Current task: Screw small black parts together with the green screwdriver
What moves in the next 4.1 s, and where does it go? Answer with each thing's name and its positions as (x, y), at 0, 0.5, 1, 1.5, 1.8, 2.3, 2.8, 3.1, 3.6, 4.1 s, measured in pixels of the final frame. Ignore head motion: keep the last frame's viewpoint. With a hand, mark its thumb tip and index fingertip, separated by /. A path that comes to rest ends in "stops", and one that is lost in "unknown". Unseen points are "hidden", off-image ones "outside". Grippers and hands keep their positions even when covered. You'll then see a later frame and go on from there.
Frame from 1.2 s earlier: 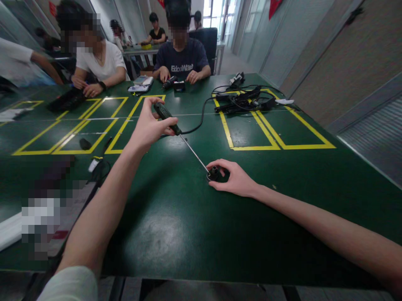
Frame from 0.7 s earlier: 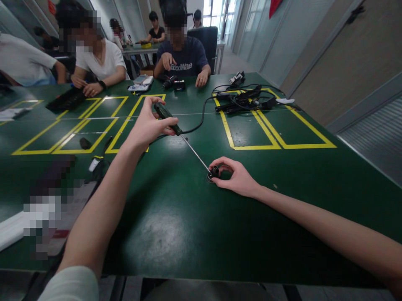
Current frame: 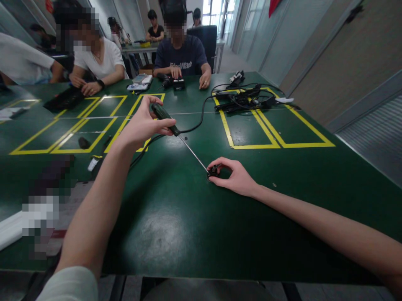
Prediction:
green-handled screwdriver: (172, 127) (172, 128) (169, 127) (171, 126) (175, 125) (177, 124) (180, 125) stops
left hand: (176, 123)/(163, 103) (174, 125)/(163, 105) (174, 118)/(161, 100) (175, 119)/(162, 98) (180, 119)/(166, 93) (183, 123)/(165, 85) (191, 128)/(176, 86) (190, 128)/(177, 91) (189, 130)/(176, 94) (189, 128)/(173, 97)

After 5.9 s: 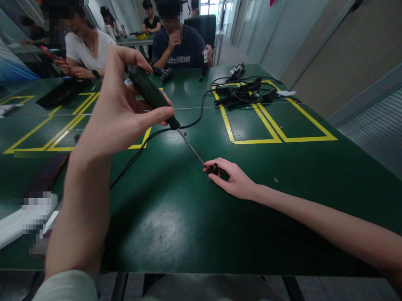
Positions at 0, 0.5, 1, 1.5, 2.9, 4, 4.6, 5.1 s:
green-handled screwdriver: (167, 115) (168, 117) (175, 121) (183, 124) (190, 124) (197, 121) stops
left hand: (177, 120)/(152, 76) (177, 121)/(159, 74) (183, 129)/(171, 81) (192, 134)/(181, 80) (195, 136)/(192, 84) (195, 111)/(195, 60) (196, 116)/(190, 60) (196, 124)/(193, 53)
right hand: (209, 176)/(202, 169) (209, 176)/(201, 171) (215, 180)/(208, 172) stops

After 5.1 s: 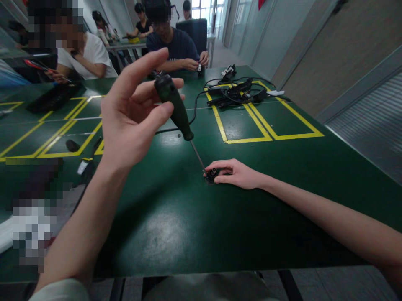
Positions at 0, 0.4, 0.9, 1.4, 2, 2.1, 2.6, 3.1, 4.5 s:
green-handled screwdriver: (182, 123) (183, 123) (182, 123) (187, 123) (179, 120) (172, 113) (167, 112) (170, 114) (178, 125)
left hand: (184, 127)/(176, 60) (182, 127)/(175, 58) (182, 125)/(180, 61) (186, 126)/(189, 66) (180, 121)/(165, 61) (171, 127)/(151, 55) (163, 130)/(141, 53) (171, 125)/(152, 63) (180, 129)/(174, 76)
right hand: (212, 182)/(202, 175) (212, 182)/(202, 174) (212, 181)/(202, 175) (212, 182)/(203, 178) (212, 182)/(204, 181) (212, 182)/(202, 178) (214, 186)/(212, 175) (217, 187)/(207, 182) (216, 187)/(223, 185)

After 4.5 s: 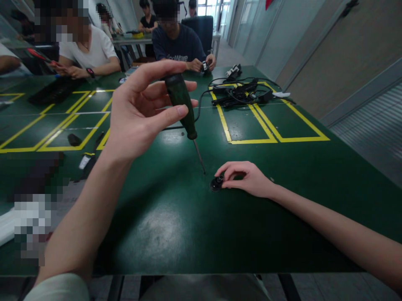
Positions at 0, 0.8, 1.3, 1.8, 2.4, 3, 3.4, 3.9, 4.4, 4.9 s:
green-handled screwdriver: (188, 122) (188, 122) (189, 123) (193, 124) (199, 125) (203, 127) (204, 128) (206, 128) (202, 129) (199, 126)
left hand: (188, 126)/(187, 70) (190, 121)/(191, 69) (191, 126)/(191, 69) (193, 124)/(194, 65) (200, 129)/(202, 67) (207, 126)/(216, 64) (207, 120)/(223, 61) (214, 128)/(215, 68) (205, 125)/(210, 67) (198, 128)/(209, 53)
right hand: (221, 187)/(227, 186) (222, 187)/(222, 183) (218, 186)/(213, 180) (216, 186)/(213, 178) stops

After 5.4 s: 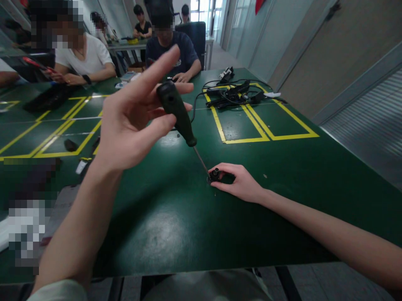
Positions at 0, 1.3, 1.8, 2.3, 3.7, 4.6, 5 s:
green-handled screwdriver: (185, 128) (178, 127) (164, 123) (163, 132) (168, 149) stops
small black plastic housing: (215, 174) (218, 173) (220, 174) (219, 173) (230, 178) stops
left hand: (190, 132)/(197, 53) (175, 112)/(172, 66) (152, 105)/(151, 89) (157, 117)/(157, 108) (165, 138)/(165, 142) stops
right hand: (211, 184)/(208, 177) (211, 180)/(208, 176) (213, 182)/(209, 175) (217, 182)/(211, 175) (230, 185)/(223, 176) (218, 198)/(218, 200) (232, 197)/(232, 205)

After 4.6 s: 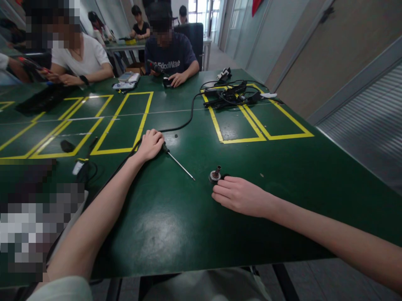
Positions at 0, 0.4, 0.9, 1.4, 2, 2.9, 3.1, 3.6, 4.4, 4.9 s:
small black plastic housing: (224, 177) (224, 177) (224, 177) (229, 181) (231, 180) (234, 180) (233, 180) (234, 179) (236, 181) (237, 180)
right hand: (215, 197)/(215, 200) (230, 196)/(230, 204) (219, 172)/(218, 173) (226, 180)/(226, 181) (226, 178)/(232, 178) (220, 182)/(234, 177) (219, 182)/(233, 177) (219, 181)/(236, 177) (228, 178)/(238, 183) (232, 188)/(228, 182)

